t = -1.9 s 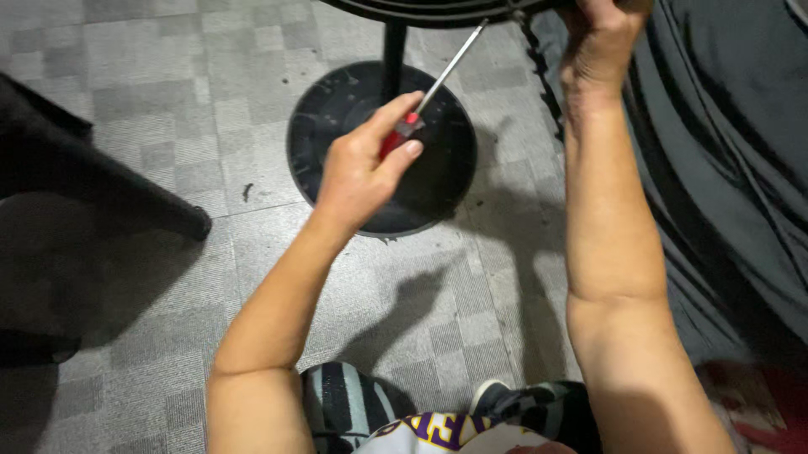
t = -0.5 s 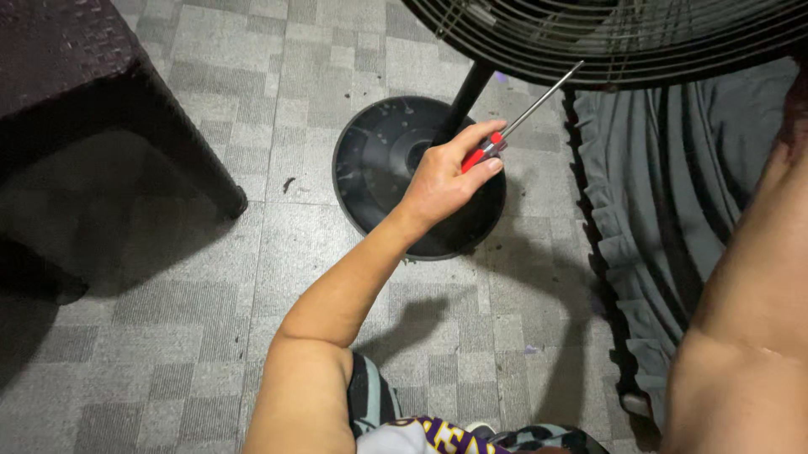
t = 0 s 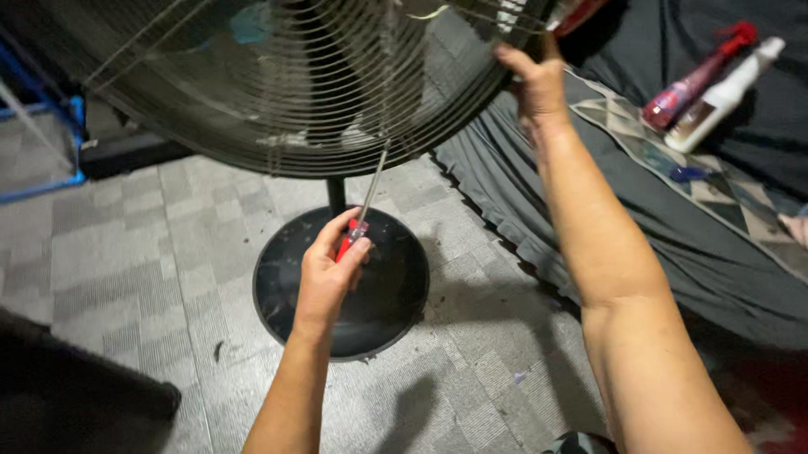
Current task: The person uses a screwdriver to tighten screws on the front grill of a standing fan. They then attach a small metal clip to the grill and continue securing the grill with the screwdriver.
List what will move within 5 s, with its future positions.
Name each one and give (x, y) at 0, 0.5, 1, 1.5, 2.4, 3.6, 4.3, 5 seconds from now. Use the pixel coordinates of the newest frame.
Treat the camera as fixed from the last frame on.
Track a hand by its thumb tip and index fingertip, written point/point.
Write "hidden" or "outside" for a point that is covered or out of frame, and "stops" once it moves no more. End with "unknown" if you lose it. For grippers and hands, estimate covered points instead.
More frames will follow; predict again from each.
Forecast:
red-handled screwdriver: (361, 219) (507, 211) (637, 269) (806, 261) (776, 227) (807, 236) hidden hidden
small metal clip: hidden hidden hidden (709, 212) (709, 212) hidden (554, 289) (414, 279)
left hand: (365, 245)/(358, 216) (518, 220)/(511, 190) (601, 307)/(592, 261) (579, 337)/(577, 314) (608, 341)/(603, 317) (636, 324)/(629, 299) (625, 310)/(626, 280) (403, 306)/(400, 294)
right hand: (505, 56)/(519, 25) (582, 188)/(552, 172) (647, 262)/(635, 259) (806, 281)/outside (788, 242)/(803, 222) (752, 207)/(753, 207) (621, 283)/(600, 283) (424, 287)/(413, 283)

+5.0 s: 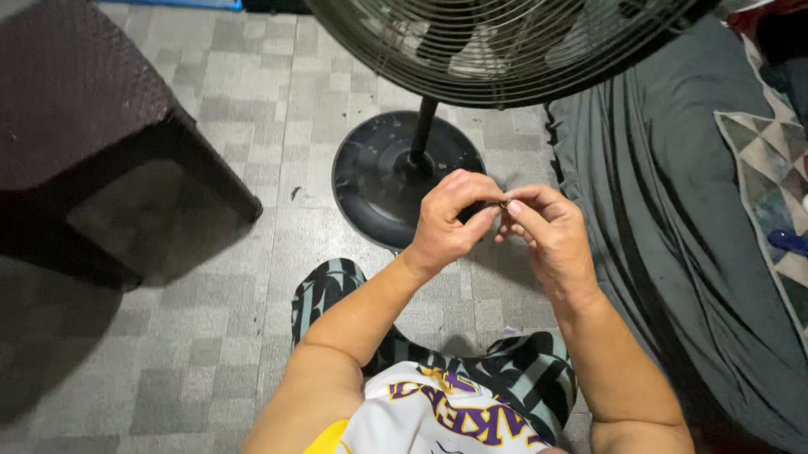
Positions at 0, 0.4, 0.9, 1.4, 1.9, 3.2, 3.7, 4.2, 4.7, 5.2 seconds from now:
small metal clip: (501, 203) (476, 203) (461, 204) (444, 158) (481, 80) hidden (397, 41) (402, 46) (368, 35) (369, 47)
left hand: (494, 209)/(498, 197) (456, 207)/(461, 193) (435, 206)/(436, 189) (405, 153)/(408, 138) (456, 62)/(460, 39) (340, 56)/(336, 50) (373, 27)/(370, 20) (379, 31)/(377, 22) (348, 22)/(345, 11) (345, 33)/(342, 24)
right hand: (514, 205)/(506, 199) (474, 202)/(474, 199) (454, 198)/(448, 194) (436, 147)/(429, 146) (483, 63)/(476, 61) (428, 26)/(423, 15) (404, 35)/(409, 19) (412, 35)/(430, 15) (395, 31)/(403, 19) (409, 24)/(405, 22)

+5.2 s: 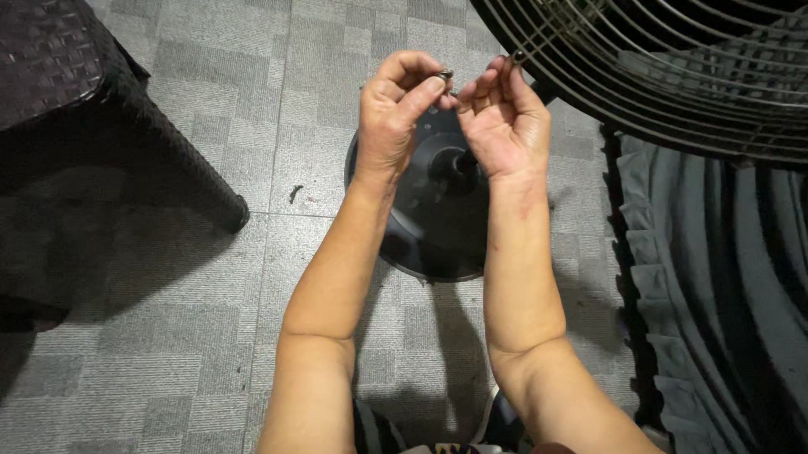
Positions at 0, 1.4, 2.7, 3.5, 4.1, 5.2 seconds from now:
small metal clip: (444, 76) (490, 73) hidden (461, 62) (461, 64) (457, 68)
left hand: (438, 83)/(435, 67) (490, 63)/(471, 49) (445, 67)/(451, 51) (456, 62)/(446, 60) (458, 66)/(448, 58) (455, 74)/(451, 66)
right hand: (517, 67)/(510, 63) (499, 85)/(512, 61) (540, 160)/(538, 146) (467, 69)/(457, 67) (465, 64)/(456, 61) (465, 72)/(459, 72)

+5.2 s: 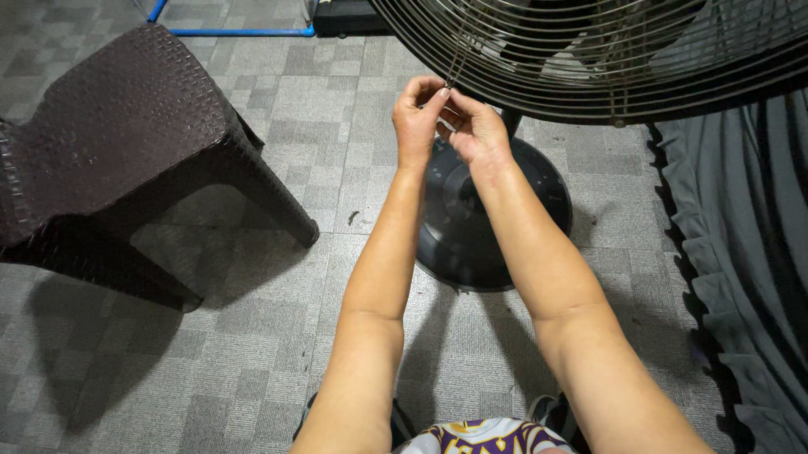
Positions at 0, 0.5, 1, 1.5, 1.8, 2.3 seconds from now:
small metal clip: (448, 88) (457, 107) (542, 181) outside outside outside
left hand: (445, 91)/(441, 86) (451, 112)/(448, 106) (534, 185)/(537, 176) outside outside outside
right hand: (457, 91)/(453, 92) (466, 112)/(461, 111) (554, 184)/(546, 177) outside outside outside

